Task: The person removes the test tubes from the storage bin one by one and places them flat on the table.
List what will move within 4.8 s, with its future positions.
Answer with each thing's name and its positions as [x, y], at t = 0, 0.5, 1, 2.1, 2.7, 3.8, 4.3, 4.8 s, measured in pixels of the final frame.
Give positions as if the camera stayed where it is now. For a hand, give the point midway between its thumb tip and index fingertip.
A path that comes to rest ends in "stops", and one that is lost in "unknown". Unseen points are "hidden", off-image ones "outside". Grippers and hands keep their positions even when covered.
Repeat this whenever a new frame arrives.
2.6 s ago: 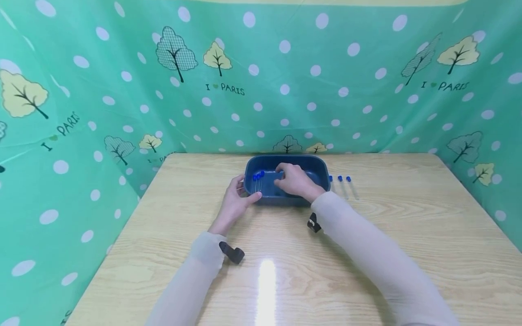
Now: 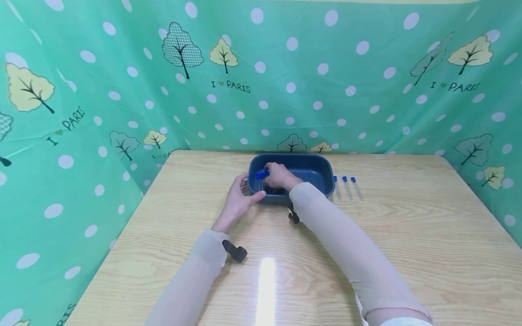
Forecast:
clear test tube with blue cap: [266, 178] [266, 178] [266, 180] [268, 182] [269, 181] [274, 175] [274, 174] [277, 173]

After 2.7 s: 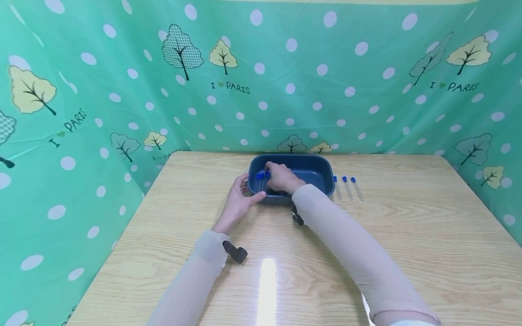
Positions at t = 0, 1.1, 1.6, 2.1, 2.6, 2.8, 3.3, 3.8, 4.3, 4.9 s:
clear test tube with blue cap: [269, 181] [274, 176] [274, 175] [277, 173] [283, 174] [287, 175] [297, 175] [304, 176] [311, 177] [319, 180]
right hand: [263, 177] [266, 173] [266, 173] [271, 172] [277, 172] [280, 174] [292, 173] [299, 176] [306, 177] [315, 179]

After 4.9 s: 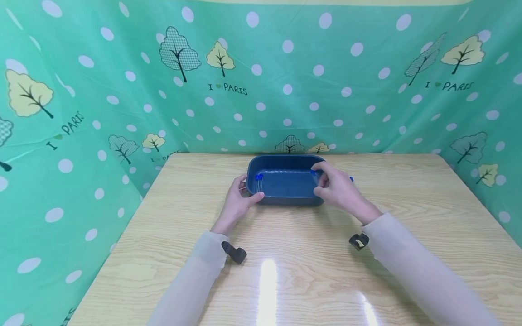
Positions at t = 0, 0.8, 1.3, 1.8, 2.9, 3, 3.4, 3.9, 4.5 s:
clear test tube with blue cap: [316, 179] [328, 178] [337, 176] [345, 176] [356, 177] [356, 177] [359, 178] [361, 181] [363, 184]
right hand: [313, 179] [327, 178] [335, 176] [341, 176] [352, 176] [353, 176] [356, 177] [359, 180] [360, 182]

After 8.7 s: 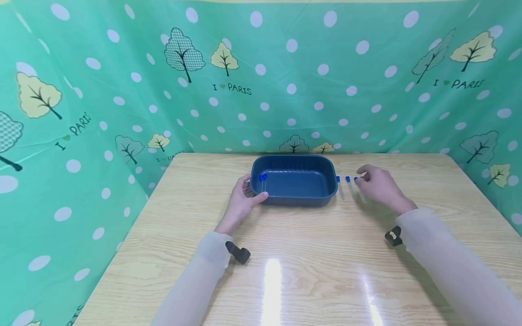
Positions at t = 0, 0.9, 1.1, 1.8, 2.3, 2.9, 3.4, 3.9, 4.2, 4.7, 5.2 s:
right hand: [357, 175] [345, 177] [342, 177] [328, 175] [315, 176] [303, 177] [295, 177] [287, 179] [284, 179] [277, 178] [269, 178]

